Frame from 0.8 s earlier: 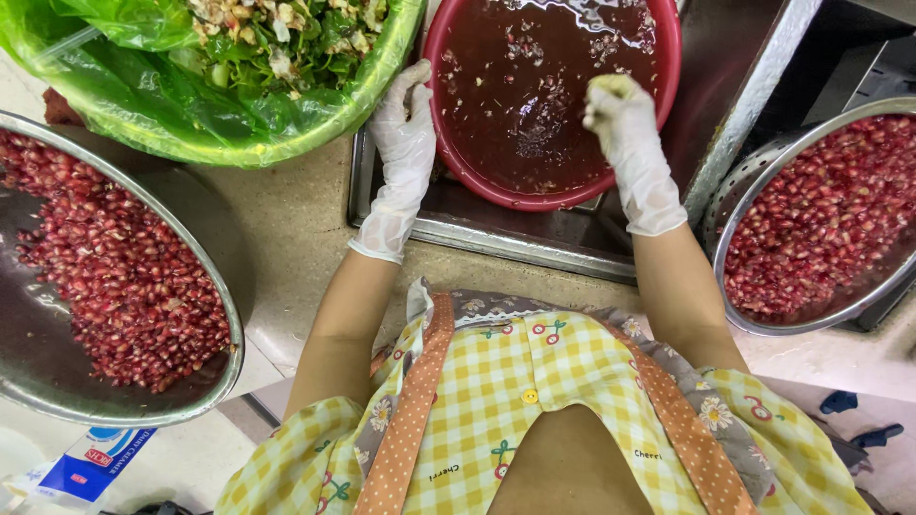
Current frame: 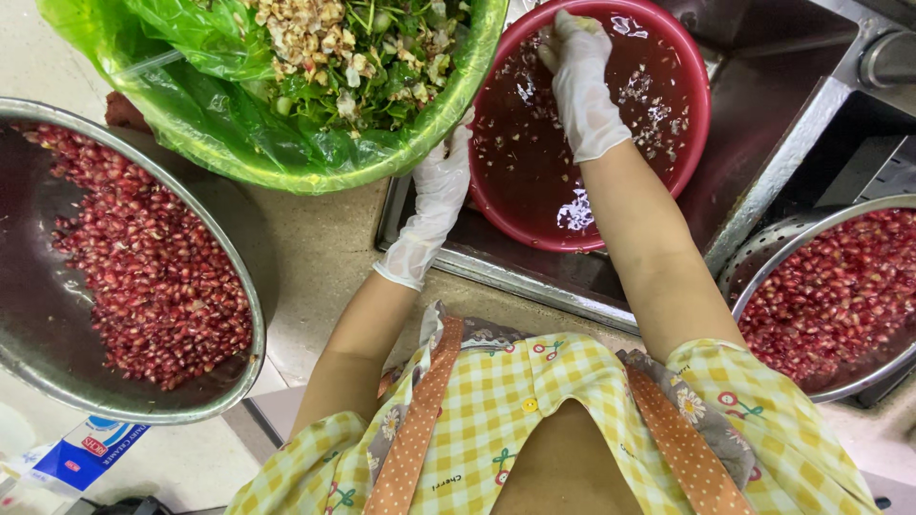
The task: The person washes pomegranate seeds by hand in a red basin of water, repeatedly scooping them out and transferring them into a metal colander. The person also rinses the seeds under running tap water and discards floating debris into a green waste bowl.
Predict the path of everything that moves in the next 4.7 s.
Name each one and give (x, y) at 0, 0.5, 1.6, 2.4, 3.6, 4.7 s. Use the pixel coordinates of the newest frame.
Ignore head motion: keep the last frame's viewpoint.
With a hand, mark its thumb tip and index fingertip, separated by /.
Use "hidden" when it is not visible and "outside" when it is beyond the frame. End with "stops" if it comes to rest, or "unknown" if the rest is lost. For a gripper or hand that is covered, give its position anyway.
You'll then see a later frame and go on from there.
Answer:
left hand: (463, 132)/(464, 111) (465, 131)/(467, 111) (478, 131)/(479, 121) stops
right hand: (561, 11)/(566, 22) (476, 149)/(482, 153) (435, 97)/(431, 64) (636, 75)/(637, 65) (535, 185)/(533, 183) (561, 184)/(539, 170)

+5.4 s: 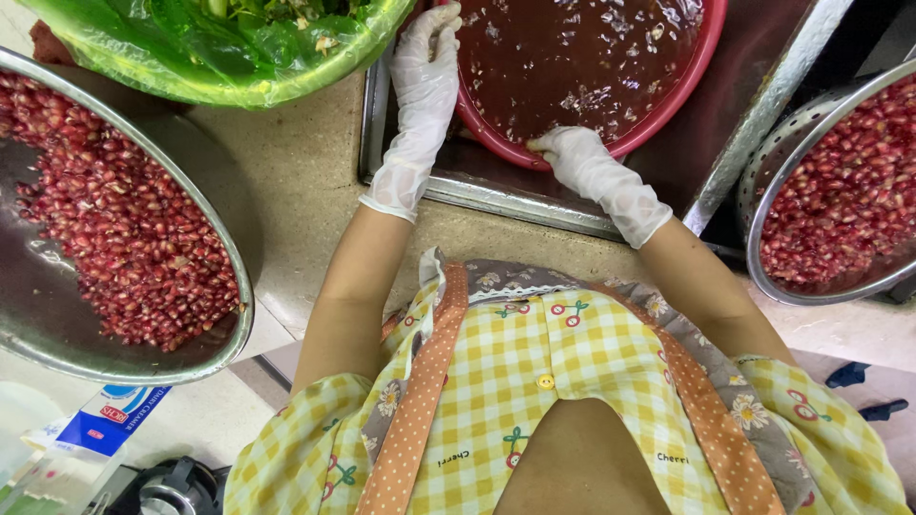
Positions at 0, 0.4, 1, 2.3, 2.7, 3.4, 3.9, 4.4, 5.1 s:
left hand: (451, 31)/(454, 7) (450, 34)/(454, 9) (449, 35)/(454, 9) (452, 37)/(458, 13) (452, 37)/(458, 13) (465, 13)/outside outside outside outside
right hand: (545, 150)/(530, 142) (579, 108)/(574, 87) (646, 27)/(646, 6) (559, 120)/(550, 117) (606, 124)/(608, 112) outside outside outside outside

